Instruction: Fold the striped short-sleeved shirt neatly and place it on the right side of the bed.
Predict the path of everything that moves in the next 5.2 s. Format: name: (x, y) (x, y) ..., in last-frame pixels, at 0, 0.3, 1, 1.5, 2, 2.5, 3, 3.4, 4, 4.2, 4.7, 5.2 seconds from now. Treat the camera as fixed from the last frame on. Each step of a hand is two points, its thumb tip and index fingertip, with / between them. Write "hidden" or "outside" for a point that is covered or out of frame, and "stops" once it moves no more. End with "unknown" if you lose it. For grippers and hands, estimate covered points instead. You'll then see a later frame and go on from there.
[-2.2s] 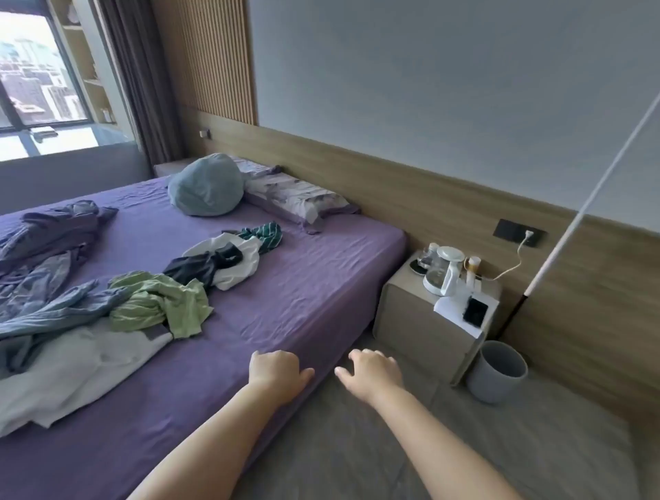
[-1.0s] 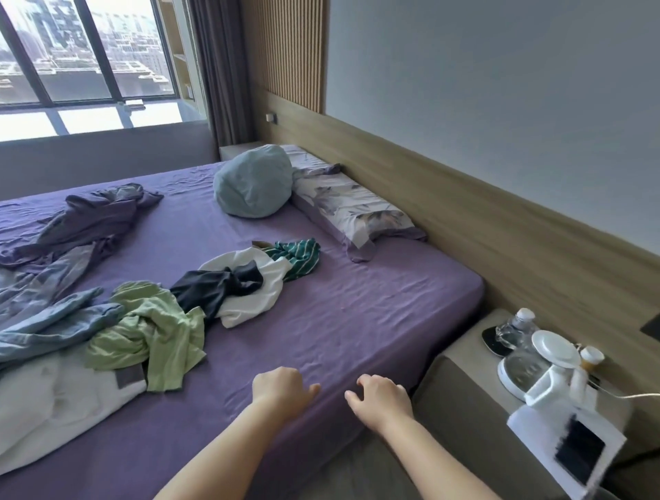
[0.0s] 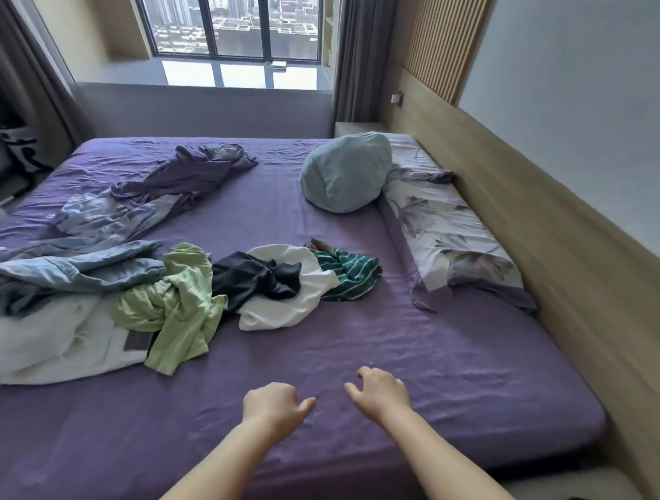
green striped polo shirt: (351, 273) (351, 273) (351, 273) (351, 273) (351, 273) (346, 268) (348, 261) (319, 262) (291, 307) (291, 311) (317, 350) (309, 355)
left hand: (313, 396)/(289, 409) (315, 357)/(294, 371) (318, 291)/(303, 297) (331, 274)/(321, 278) (338, 277)/(333, 272) (340, 282)/(336, 275) (335, 248)/(333, 233) (320, 214)/(316, 210) (291, 211)/(289, 240) (312, 233)/(314, 252) (332, 321)/(302, 299) (287, 307)/(292, 311)
right hand: (348, 380)/(360, 375) (351, 346)/(361, 343) (339, 295)/(349, 295) (347, 276)/(352, 274) (351, 284)/(351, 270) (352, 276)/(347, 273) (341, 217)/(340, 221) (319, 240)/(326, 203) (280, 265)/(279, 250) (296, 231)/(308, 244) (318, 236)/(334, 248) (343, 261)/(354, 272)

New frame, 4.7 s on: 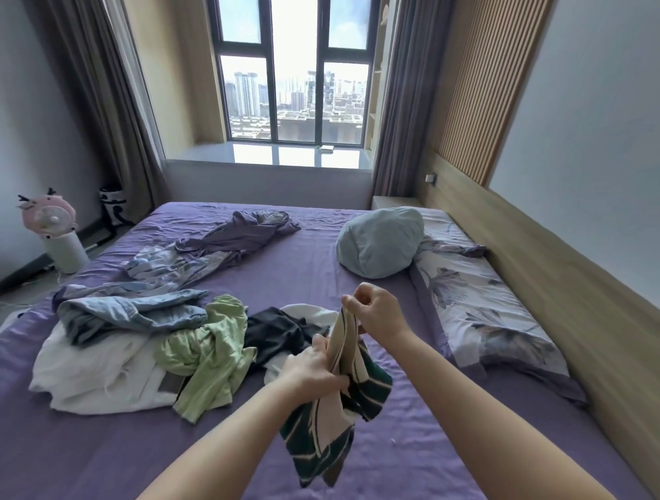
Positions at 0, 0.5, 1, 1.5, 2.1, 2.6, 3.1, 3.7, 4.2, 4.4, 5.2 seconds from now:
green striped polo shirt: (335, 407) (327, 413) (310, 374) (319, 367) (341, 399) (350, 390) (318, 401) (315, 415) (314, 438) (312, 434) (318, 440)
left hand: (351, 378)/(325, 353) (310, 358)/(315, 364) (328, 312)/(326, 323) (297, 312)/(301, 303) (313, 324)/(311, 319) (322, 307)/(318, 307) (328, 306)/(308, 308) (300, 344)/(277, 336) (307, 371)/(292, 370) (297, 390)/(301, 375) (318, 391)/(332, 374)
right hand: (343, 296)/(356, 308) (365, 321)/(374, 333) (345, 341)/(352, 335) (355, 291)/(356, 292) (401, 321)/(401, 316) (411, 322)/(401, 321) (379, 336)/(377, 332) (351, 334)/(356, 332) (343, 364)/(347, 362) (343, 375)/(343, 373) (362, 398)/(350, 387)

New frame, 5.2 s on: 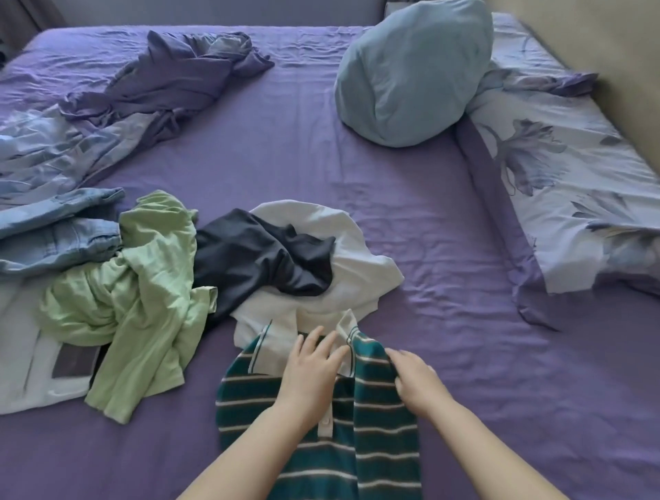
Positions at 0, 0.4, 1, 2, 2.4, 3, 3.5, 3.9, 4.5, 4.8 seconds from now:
green striped polo shirt: (330, 423) (335, 437) (339, 439) (335, 443) (336, 447) (321, 432) (339, 428) (349, 420) (332, 427) (326, 396)
left hand: (325, 367)/(347, 335) (356, 347)/(368, 336) (315, 368)/(326, 333) (295, 374)/(288, 358) (306, 379)/(296, 361) (221, 348)/(216, 335) (352, 352)/(350, 330) (355, 333)/(358, 310) (242, 372)/(253, 328) (248, 340)/(248, 304)
right hand: (400, 368)/(377, 346) (392, 390)/(398, 379) (406, 375)/(407, 339) (301, 341)/(306, 326) (303, 342)/(304, 329) (363, 385)/(347, 360) (422, 363)/(409, 331) (431, 357)/(418, 327) (372, 349)/(356, 319) (351, 307)/(353, 283)

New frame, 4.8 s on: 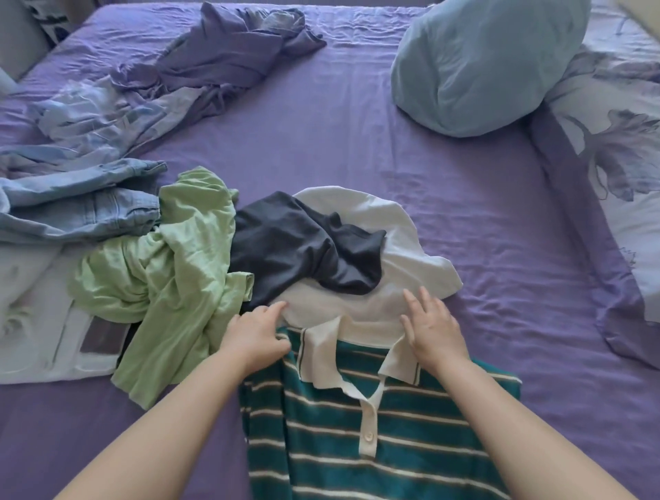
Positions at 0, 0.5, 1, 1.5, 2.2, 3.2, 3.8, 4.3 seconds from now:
green striped polo shirt: (371, 428) (371, 428) (371, 428) (371, 428) (374, 441) (374, 433) (372, 429) (367, 467)
white garment: (394, 273) (388, 272) (379, 252) (384, 261) stops
black garment: (304, 247) (304, 247) (296, 230) (299, 238) stops
left hand: (284, 336)/(286, 296) (282, 298)/(287, 280) (285, 269)/(299, 237) (319, 362)/(314, 333) (233, 348)/(248, 328) (308, 369)/(279, 330) (307, 379)/(285, 334) outside/(320, 436)
right hand: (402, 312)/(405, 284) (400, 291)/(395, 288) (379, 271)/(368, 240) (379, 347)/(372, 308) (256, 404)/(260, 362) (437, 385)/(449, 350) (435, 383)/(450, 347) outside

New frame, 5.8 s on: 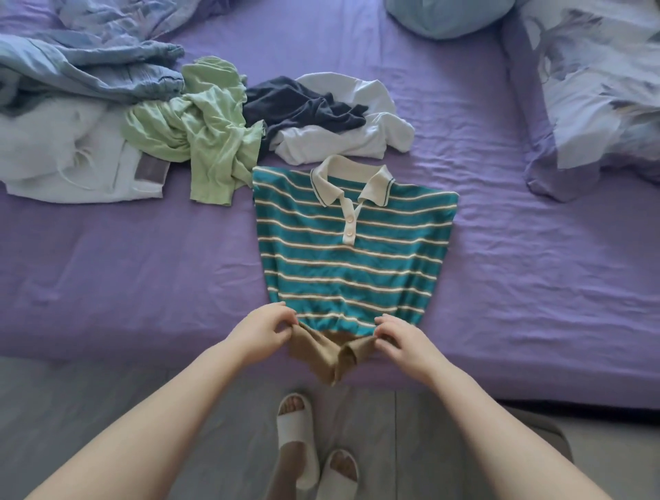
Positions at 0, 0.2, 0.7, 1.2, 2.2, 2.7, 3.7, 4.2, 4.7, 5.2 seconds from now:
green striped polo shirt: (348, 263) (350, 245) (348, 237) (346, 223) (351, 215) (352, 218) (355, 214) (350, 221) stops
left hand: (288, 323)/(296, 322) (285, 289)/(290, 288) (295, 252)/(288, 250) (293, 201)/(293, 207) (341, 217)/(336, 206) (342, 220)/(328, 184) (274, 269)/(306, 242) (281, 252)/(312, 234) (272, 281)/(291, 264) (303, 267)/(320, 242)
right hand: (375, 341)/(372, 338) (394, 293)/(392, 296) (392, 262)/(392, 266) (406, 220)/(399, 221) (354, 222)/(358, 202) (358, 214)/(365, 192) (438, 285)/(417, 267) (438, 283)/(428, 272) (377, 301)/(367, 285) (386, 300)/(373, 272)

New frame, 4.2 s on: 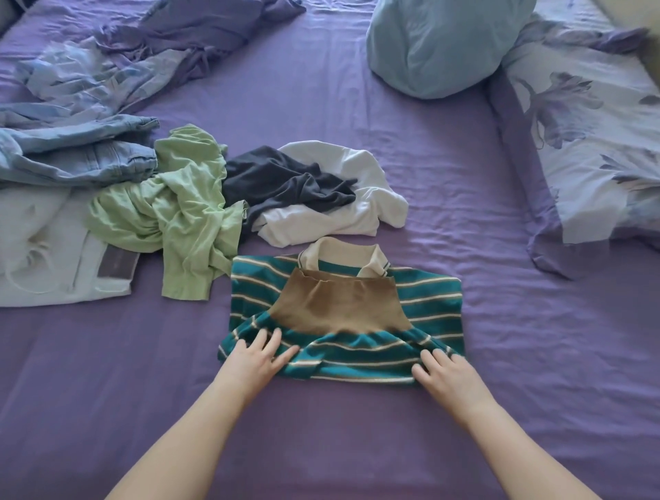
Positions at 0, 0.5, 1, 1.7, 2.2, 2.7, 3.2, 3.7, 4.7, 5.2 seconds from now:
green striped polo shirt: (343, 318) (345, 318) (346, 319) (342, 318) (341, 318) (313, 321) (291, 321) stops
left hand: (266, 360)/(301, 335) (255, 402)/(277, 379) (291, 382)/(310, 344) (427, 370)/(420, 351) (428, 348)/(429, 342) (316, 352)/(321, 308) (279, 340)/(277, 332) (251, 320)/(217, 301) (269, 313)/(256, 273) (274, 326)/(253, 280)
right hand: (447, 392)/(435, 382) (378, 418)/(366, 401) (389, 421)/(372, 380) (422, 314)/(408, 289) (421, 293)/(404, 271) (372, 278)/(354, 270) (291, 256)/(291, 252) (268, 269)/(265, 245) (303, 295)/(311, 259) (316, 288)/(319, 257)

